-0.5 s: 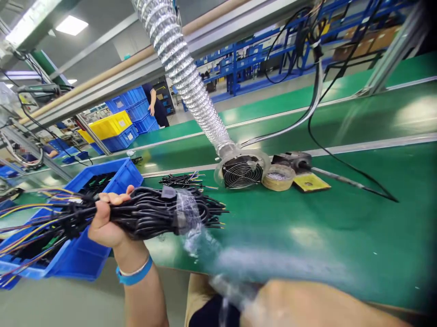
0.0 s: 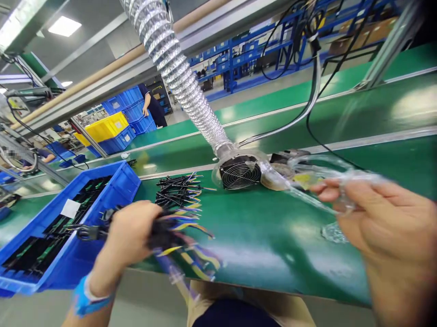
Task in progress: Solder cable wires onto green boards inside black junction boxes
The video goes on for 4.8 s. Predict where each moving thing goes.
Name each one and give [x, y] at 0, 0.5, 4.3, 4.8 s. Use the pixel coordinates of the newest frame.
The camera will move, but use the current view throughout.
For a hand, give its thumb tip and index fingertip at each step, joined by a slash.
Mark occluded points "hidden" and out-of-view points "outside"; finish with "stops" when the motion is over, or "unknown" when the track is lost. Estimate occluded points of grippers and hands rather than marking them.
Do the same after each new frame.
bundle of long black cables: [152, 222] [163, 224] [163, 215] [163, 215]
clear plastic wrap: [328, 186] hidden [173, 153] [173, 153]

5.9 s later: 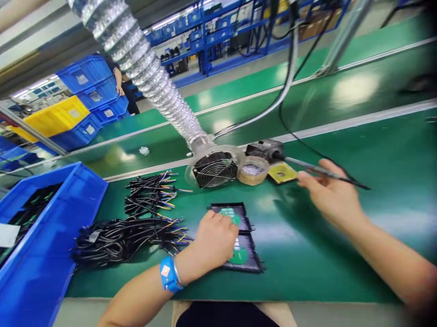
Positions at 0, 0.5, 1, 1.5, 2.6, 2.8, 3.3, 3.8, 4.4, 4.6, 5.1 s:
soldering iron: [321, 171] [325, 163] [289, 225] [285, 224] [300, 224] [310, 221] [293, 215] [290, 211] [291, 210] [292, 212] [285, 222]
short black cable with colored wires: hidden [172, 189] [210, 210] [219, 212] [207, 211] [207, 213] [209, 211] stops
left hand: [234, 236]/[230, 235] [178, 191]/[180, 190] [225, 207]/[223, 214] [240, 210]/[238, 224] [219, 202]/[222, 207] [219, 203]/[222, 209] [219, 204]/[221, 207] stops
right hand: [293, 166]/[308, 155] [306, 157]/[311, 161] [260, 202]/[262, 195] [249, 207]/[260, 196] [268, 210]/[264, 194] [279, 212]/[268, 192] [264, 208]/[253, 202] [265, 208]/[252, 200] [265, 206]/[253, 200] [265, 209]/[253, 200] [265, 218]/[252, 203]

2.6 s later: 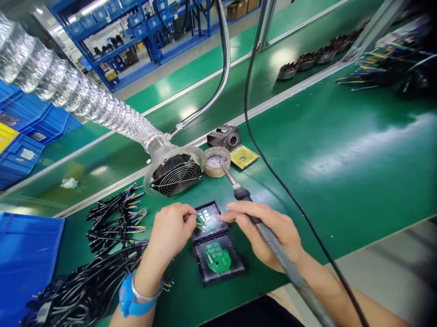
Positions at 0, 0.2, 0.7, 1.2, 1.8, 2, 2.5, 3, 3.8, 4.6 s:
soldering iron: [268, 236] [276, 227] [260, 215] [256, 212] [257, 210] [258, 212] [254, 227] [255, 227] [255, 227] [257, 221]
right hand: [235, 221]/[226, 208] [246, 218]/[231, 201] [233, 212]/[221, 209] [234, 211]/[220, 207] [233, 209]/[220, 206] [235, 211]/[220, 206] [237, 223]/[219, 212] [235, 223]/[220, 213] [236, 221]/[221, 212] [240, 218]/[228, 202]

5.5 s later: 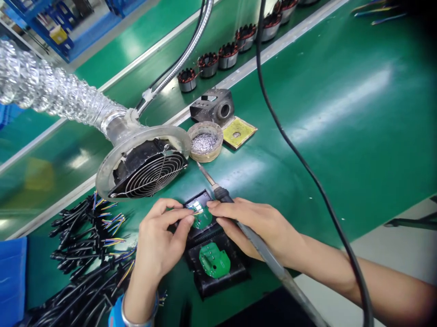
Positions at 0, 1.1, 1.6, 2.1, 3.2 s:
soldering iron: [256, 241] [286, 232] [278, 234] [265, 269] [275, 241]
left hand: [187, 215]/[195, 213] [183, 209]/[193, 204] [185, 211]/[194, 206] [184, 210]/[193, 206] [195, 212]/[198, 212]
right hand: [224, 217]/[211, 215] [245, 223]/[227, 210] [243, 224]/[222, 214] [240, 249]/[223, 239] [239, 217]/[225, 201]

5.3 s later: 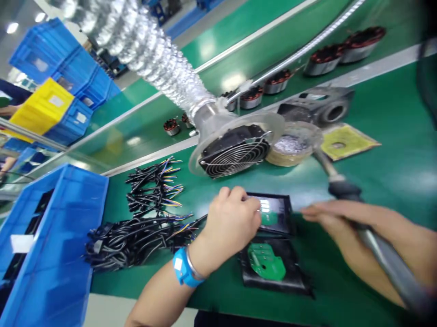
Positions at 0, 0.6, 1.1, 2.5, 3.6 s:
black junction box with green board: [268, 214] [262, 207] [271, 203] stops
soldering iron: hidden [344, 264] [408, 298] outside outside
short black cable with colored wires: hidden [148, 188] [263, 248] [263, 255] [238, 243]
left hand: [257, 212]/[256, 211] [150, 191]/[155, 188] [295, 251]/[293, 259] [294, 249]/[282, 250] [256, 233]/[263, 231]

